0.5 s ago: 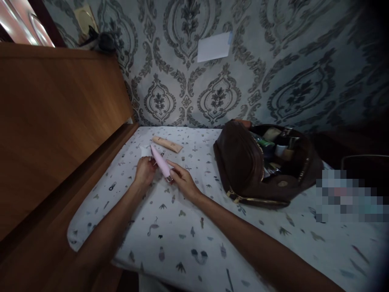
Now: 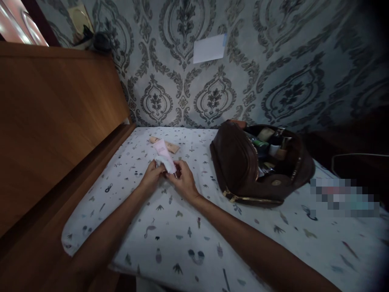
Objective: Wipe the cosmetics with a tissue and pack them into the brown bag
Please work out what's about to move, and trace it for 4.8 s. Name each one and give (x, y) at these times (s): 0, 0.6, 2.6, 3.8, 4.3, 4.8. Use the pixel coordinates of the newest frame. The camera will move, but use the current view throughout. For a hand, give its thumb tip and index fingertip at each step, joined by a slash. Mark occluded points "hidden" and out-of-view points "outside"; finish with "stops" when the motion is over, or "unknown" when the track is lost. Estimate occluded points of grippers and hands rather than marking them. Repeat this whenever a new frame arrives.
pink cosmetic tube: (165, 155) (160, 164) (285, 136) (267, 148) (264, 140) (270, 147)
white tissue: (163, 162) (151, 158) hidden hidden (163, 172) (163, 173)
left hand: (168, 162)/(165, 161) (154, 153)/(152, 155) unknown
right hand: (168, 173)/(170, 165) (165, 173)/(162, 162) (287, 158)/(280, 131) (280, 159)/(274, 158) (262, 155)/(252, 149) (268, 153)/(255, 149)

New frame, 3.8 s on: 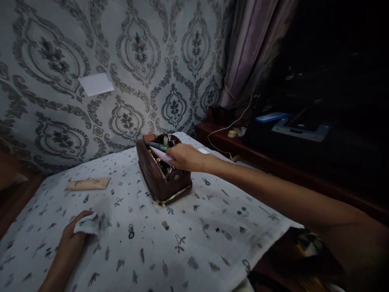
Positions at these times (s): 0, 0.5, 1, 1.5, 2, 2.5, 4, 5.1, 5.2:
beige cosmetic tube: (88, 184) (88, 184) (88, 184) (88, 184) (83, 186) (85, 188) (83, 215) (81, 233) (83, 231)
white tissue: hidden (87, 224) (89, 224) (90, 224) (84, 215) (72, 215) (48, 220) (58, 231) (65, 229)
right hand: (170, 160)/(169, 160) (159, 162)/(154, 159) (162, 159)/(155, 159) (153, 148)/(148, 147) (93, 193)/(94, 184) (82, 187)/(83, 192) (92, 231)/(87, 210) (76, 245)/(80, 239) (78, 238)/(82, 236)

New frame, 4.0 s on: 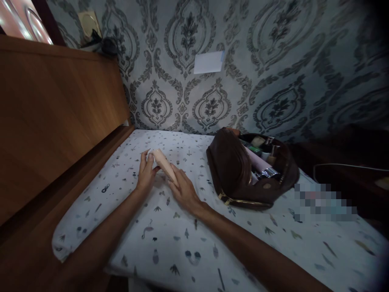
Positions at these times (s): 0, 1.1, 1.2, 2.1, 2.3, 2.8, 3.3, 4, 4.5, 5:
beige cosmetic tube: (166, 166) (165, 177) (167, 177) (180, 171) (183, 169) (175, 178) (182, 174) (180, 181) (188, 171) (178, 184)
white tissue: (150, 156) (151, 167) (155, 168) (177, 174) (177, 173) (160, 161) (178, 177) (169, 168) (190, 193) (161, 166)
left hand: (151, 153)/(153, 152) (153, 151)/(159, 153) (159, 154)/(166, 158) (180, 178)/(182, 170) (178, 176)/(179, 169) (164, 161)/(163, 159) (181, 178)/(182, 175) (173, 168)/(169, 168) (195, 195)/(194, 192) (167, 163)/(163, 161)
right hand: (169, 181)/(169, 164) (164, 183)/(160, 181) (167, 179)/(162, 180) unknown

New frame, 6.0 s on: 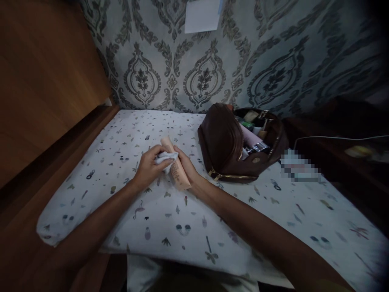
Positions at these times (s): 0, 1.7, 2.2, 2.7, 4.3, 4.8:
beige cosmetic tube: (176, 164) (151, 152) (147, 151) (173, 135) (365, 120) (266, 112)
white tissue: (167, 157) hidden hidden (170, 155) hidden (136, 150)
right hand: (172, 143)/(167, 153) (162, 163)/(168, 155) (152, 173)/(159, 163) (170, 146)/(174, 148) outside (276, 68)/(275, 80)

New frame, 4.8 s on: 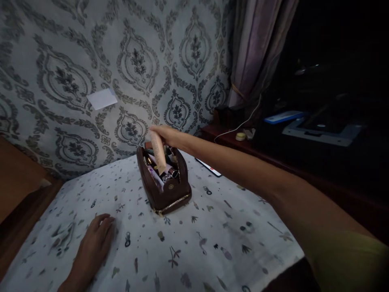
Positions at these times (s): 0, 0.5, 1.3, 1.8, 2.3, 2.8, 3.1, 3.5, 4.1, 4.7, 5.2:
beige cosmetic tube: (158, 151) (158, 157) (157, 165) (159, 171) (155, 168) (155, 169) (159, 154) (160, 154) (158, 154) (159, 171) (159, 171)
left hand: (111, 227)/(113, 221) (116, 228)/(119, 223) (144, 155)/(148, 150) (142, 157)/(146, 151) (140, 157)/(143, 151) (140, 158)/(144, 152) (140, 158)/(144, 152) (150, 160)/(159, 160) (147, 159)/(152, 162) (143, 157)/(147, 152) (140, 158)/(142, 152)

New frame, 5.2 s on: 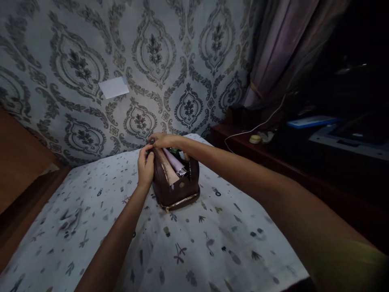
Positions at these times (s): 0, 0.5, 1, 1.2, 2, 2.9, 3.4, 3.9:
beige cosmetic tube: (167, 166) (161, 151) (163, 159) (163, 158) (163, 162) (162, 158) (168, 160) (168, 160)
right hand: (155, 148)/(149, 145) (155, 138)/(149, 134) (168, 168)/(165, 169) (170, 175)/(164, 174) (169, 174)/(168, 173) (165, 174)/(161, 167) (175, 158)/(172, 149) (176, 149)/(176, 137)

